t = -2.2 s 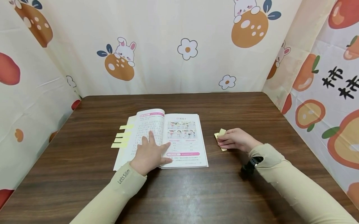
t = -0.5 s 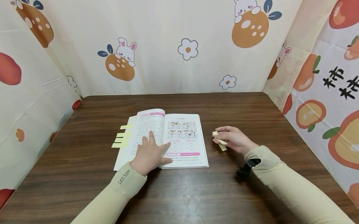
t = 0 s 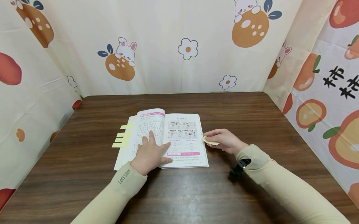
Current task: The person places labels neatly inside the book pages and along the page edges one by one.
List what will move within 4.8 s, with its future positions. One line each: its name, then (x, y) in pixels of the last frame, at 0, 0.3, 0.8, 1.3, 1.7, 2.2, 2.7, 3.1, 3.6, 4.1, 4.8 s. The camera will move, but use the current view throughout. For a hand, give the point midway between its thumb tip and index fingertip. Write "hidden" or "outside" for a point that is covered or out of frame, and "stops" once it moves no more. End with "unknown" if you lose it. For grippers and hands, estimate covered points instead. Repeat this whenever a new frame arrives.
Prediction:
yellow sticky label strip: (211, 142) (207, 143) (205, 144) (203, 144) (204, 146) (208, 145) stops
right hand: (205, 139) (202, 141) (201, 145) (201, 144) (202, 146) (212, 144) (225, 148) (226, 152) (224, 151) (224, 149) (224, 141)

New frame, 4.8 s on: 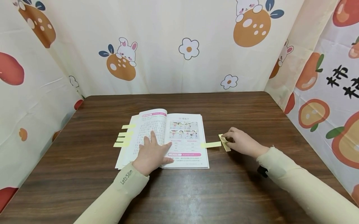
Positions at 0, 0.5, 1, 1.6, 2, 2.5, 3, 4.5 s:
yellow sticky label strip: hidden (223, 139) (226, 132) (228, 130) (227, 131) (224, 140) (226, 137) (205, 136)
right hand: (225, 141) (222, 141) (223, 138) (223, 134) (222, 136) (224, 137) (222, 133) (203, 137)

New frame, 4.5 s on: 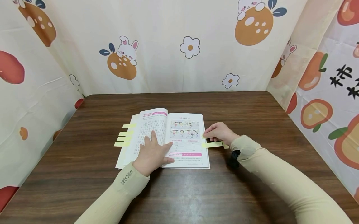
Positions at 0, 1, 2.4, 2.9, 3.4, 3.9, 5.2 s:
yellow sticky label strip: hidden hidden hidden hidden (225, 140) (225, 139) (229, 130)
right hand: (204, 137) (206, 136) (226, 148) (227, 140) (224, 138) (223, 138) (225, 135)

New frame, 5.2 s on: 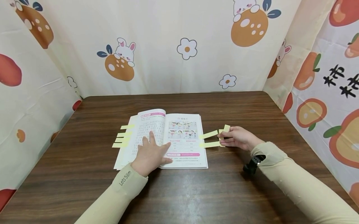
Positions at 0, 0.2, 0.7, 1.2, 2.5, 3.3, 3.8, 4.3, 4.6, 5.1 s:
right hand: (222, 135) (222, 135) (222, 136) (223, 137) (224, 137) (223, 138) (223, 138) (224, 138) (224, 136) (222, 124)

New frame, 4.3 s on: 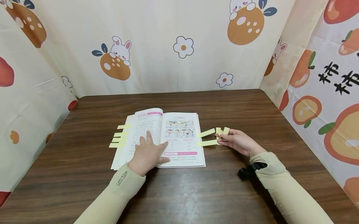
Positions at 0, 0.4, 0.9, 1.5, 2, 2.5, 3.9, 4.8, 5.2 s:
yellow sticky label strip: (226, 131) (224, 129) (220, 130) (215, 124) (212, 120) (204, 121) (194, 128) (201, 130) (201, 130)
right hand: (221, 136) (221, 134) (219, 122) (212, 122) (211, 116) (202, 118) (197, 128) (198, 129) (195, 130)

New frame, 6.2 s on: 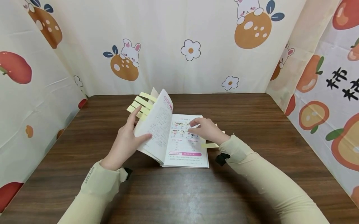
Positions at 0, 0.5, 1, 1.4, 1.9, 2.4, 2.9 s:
orange-covered workbook: (171, 134) (175, 135) (181, 137) (183, 134) (184, 134) (186, 137) (186, 139)
left hand: (144, 121) (153, 122) (174, 135) (190, 147) (190, 156) (189, 164) (190, 167)
right hand: (189, 128) (183, 122) (184, 114) (191, 114) (200, 116) (208, 121) (211, 123)

